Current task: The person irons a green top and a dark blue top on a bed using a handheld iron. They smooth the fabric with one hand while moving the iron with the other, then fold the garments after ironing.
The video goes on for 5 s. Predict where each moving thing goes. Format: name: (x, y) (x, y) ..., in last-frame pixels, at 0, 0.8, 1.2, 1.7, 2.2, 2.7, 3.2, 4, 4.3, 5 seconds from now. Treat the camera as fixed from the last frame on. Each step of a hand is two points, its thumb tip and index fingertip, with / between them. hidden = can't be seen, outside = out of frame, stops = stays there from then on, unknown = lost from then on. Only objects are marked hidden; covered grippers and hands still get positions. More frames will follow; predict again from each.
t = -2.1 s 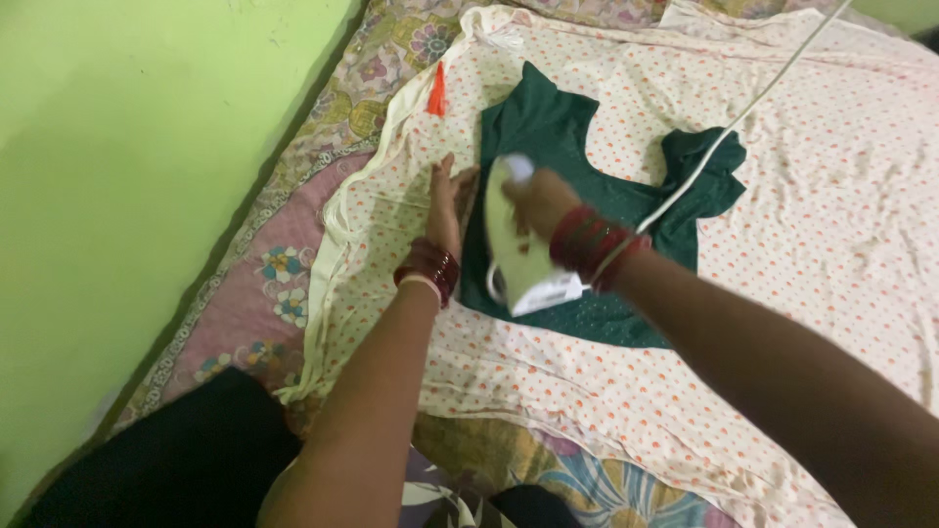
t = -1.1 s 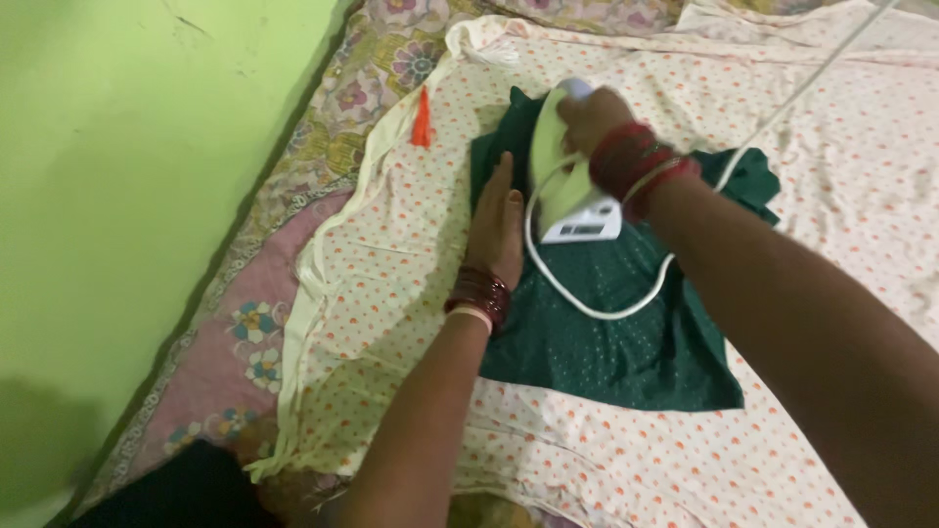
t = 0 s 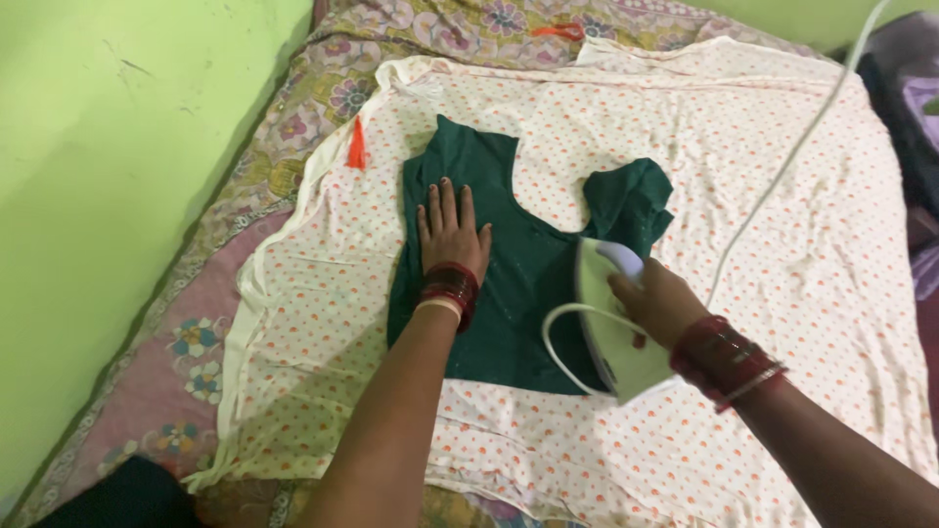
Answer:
white and purple iron: (619, 320) (735, 241) (755, 229) (755, 229) (755, 229) (740, 235) (661, 201) (698, 232) (716, 263) (666, 125)
green top: (525, 279) (541, 272) (491, 277) (504, 279) (495, 257) (483, 267) (483, 267) (483, 267) (483, 264) (523, 286)
left hand: (487, 227)/(463, 189) (542, 234)/(518, 237) (428, 215)/(393, 240) (550, 196)/(524, 184) (557, 167)/(553, 119) (574, 214)/(568, 176) (567, 243)/(548, 173) (564, 244)/(543, 177) (549, 218)/(543, 204) (452, 175)/(452, 145)
right hand: (609, 277)/(627, 286) (741, 193)/(765, 204) (607, 202)/(638, 169) (651, 187)/(647, 162) (703, 179)/(696, 135) (737, 209)/(788, 182) (670, 185)/(696, 166) (714, 199)/(737, 189) (720, 239)/(734, 241) (676, 111)/(699, 90)

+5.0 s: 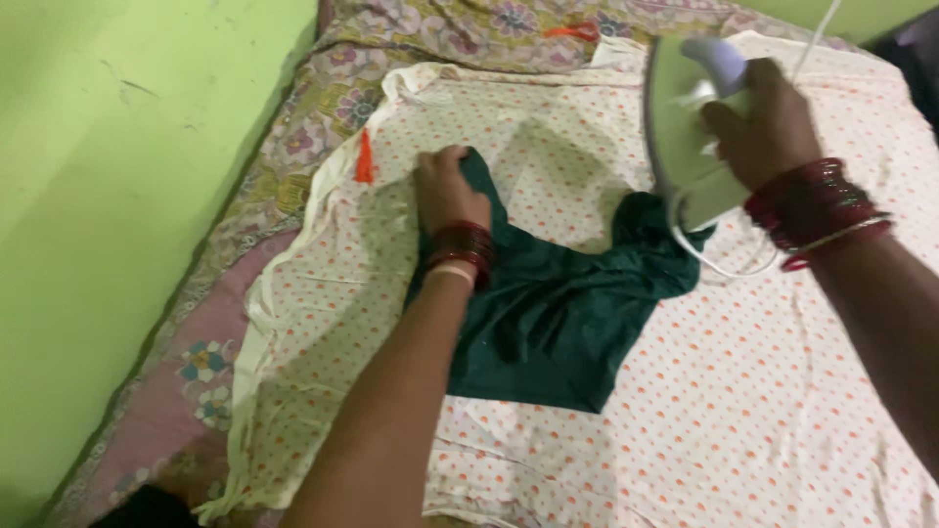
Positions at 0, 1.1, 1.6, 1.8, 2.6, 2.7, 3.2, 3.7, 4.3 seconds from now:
white and purple iron: (697, 132) (613, 78) (613, 78) (613, 78) (613, 78) (613, 78) (613, 78) (517, 96) (408, 271)
green top: (540, 301) (540, 299) (622, 301) (623, 301) (583, 302) (581, 296) (556, 316) stops
left hand: (463, 186)/(463, 155) (482, 162)/(472, 139) (473, 227)/(488, 211) (471, 222)/(465, 235) (410, 186)/(409, 194) (412, 173)/(391, 170) (459, 235)/(450, 223) (401, 226)/(377, 226) (338, 223)/(338, 228)
right hand: (709, 113)/(735, 88) (515, 230)/(518, 226) (691, 192)/(660, 210) (652, 183)/(643, 179) (527, 258)/(520, 217) (542, 233)/(539, 215) (628, 146)/(665, 132) (555, 105)/(560, 77) (392, 258)/(409, 230)

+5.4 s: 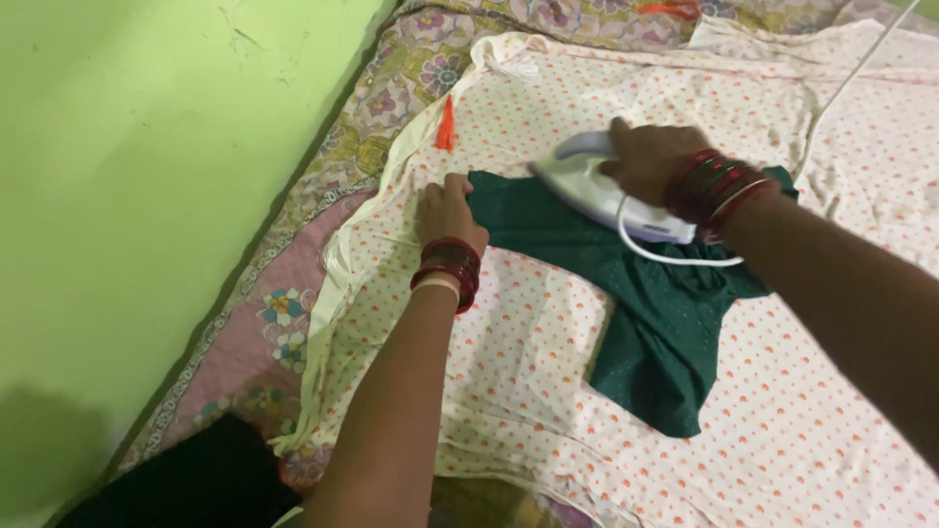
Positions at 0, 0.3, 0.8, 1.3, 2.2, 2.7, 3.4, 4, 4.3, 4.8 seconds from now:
white and purple iron: (613, 191) (685, 186) (692, 48) (729, 42) (711, 23) stops
green top: (653, 293) (653, 293) (653, 293) (675, 241) (678, 271) (679, 283) (692, 312) (651, 295) (705, 292) (882, 277)
left hand: (469, 226)/(467, 188) (473, 219)/(482, 182) (582, 192)/(565, 140) (581, 195)/(562, 166) (580, 209)/(560, 200) (592, 152)/(599, 130) (637, 92)/(634, 66) (650, 169)/(633, 144) (650, 125)/(621, 110) outside
right hand: (599, 170)/(624, 148) (676, 162)/(708, 145) (733, 8)/(744, 1) (707, 90)/(720, 87) (708, 108)/(759, 87) (691, 254)/(665, 226) (708, 204)/(717, 148) (751, 211)/(767, 222) (924, 118)/(923, 144) (910, 186)/outside

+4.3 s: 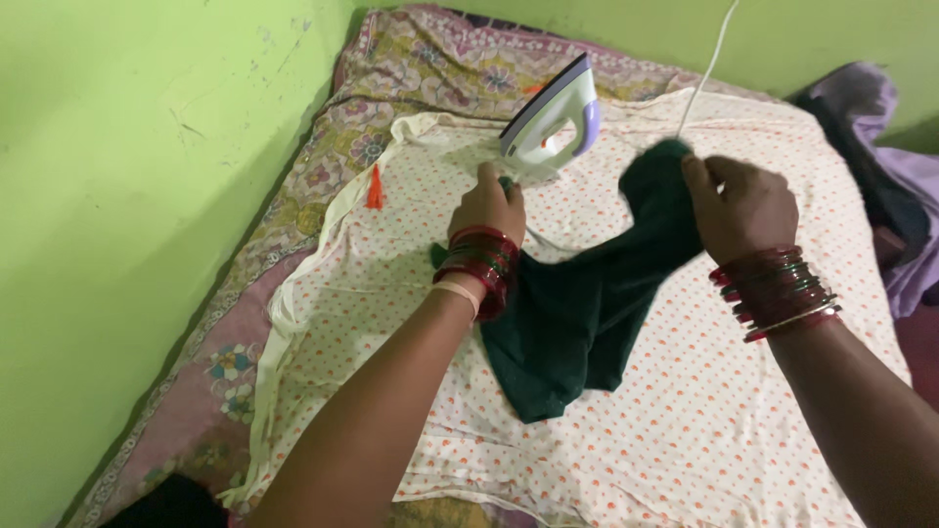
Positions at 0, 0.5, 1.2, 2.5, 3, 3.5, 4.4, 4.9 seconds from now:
green top: (572, 308) (628, 253) outside outside hidden hidden hidden hidden
dark blue top: (169, 506) (169, 506) (169, 506) (169, 506) (169, 506) (169, 506) (169, 506) outside
left hand: (519, 187)/(497, 178) (714, 93)/(677, 90) outside outside (914, 249)/(894, 230) (534, 246)/(518, 217) (202, 400)/(147, 383) (189, 418)/(199, 415)
right hand: (685, 164)/(698, 182) (649, 208)/(699, 96) outside outside (927, 207)/(908, 205) (522, 263)/(531, 251) (211, 438)/(149, 414) (219, 447)/(165, 426)

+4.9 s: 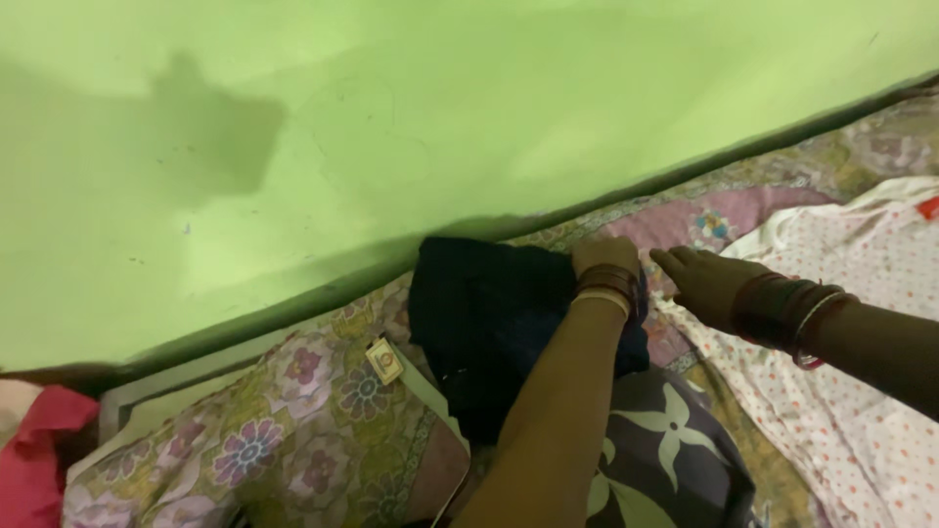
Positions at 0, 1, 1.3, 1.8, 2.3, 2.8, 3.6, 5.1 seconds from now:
dark blue top: (506, 323) outside outside outside outside outside outside outside
left hand: (624, 252)/(620, 254) outside outside outside outside outside outside outside
right hand: (674, 301)/(654, 251) outside outside outside outside outside outside outside

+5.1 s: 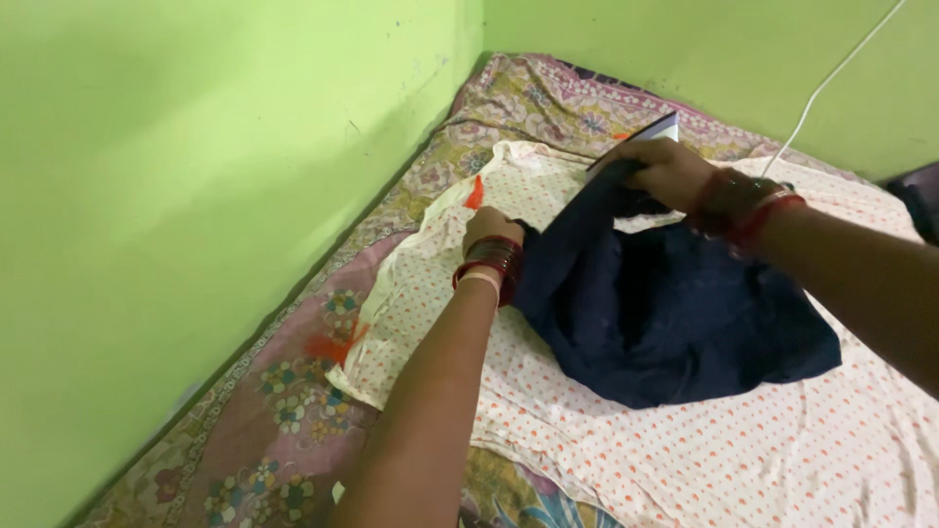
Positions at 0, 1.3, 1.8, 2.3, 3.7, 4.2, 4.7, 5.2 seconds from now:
dark blue top: (660, 301) (727, 161) (641, 37) (464, 46) (653, 301) (651, 304) (642, 304) (645, 298)
left hand: (511, 224)/(506, 227) (560, 62)/(570, 69) outside outside (631, 294)/(632, 276) (611, 297)/(619, 273) (607, 287)/(619, 273) (610, 322)/(613, 269)
right hand: (625, 181)/(607, 172) (912, 66)/(881, 76) outside outside (816, 255)/(802, 259) (724, 291)/(706, 294) (701, 281)/(687, 285) (670, 336)/(663, 322)

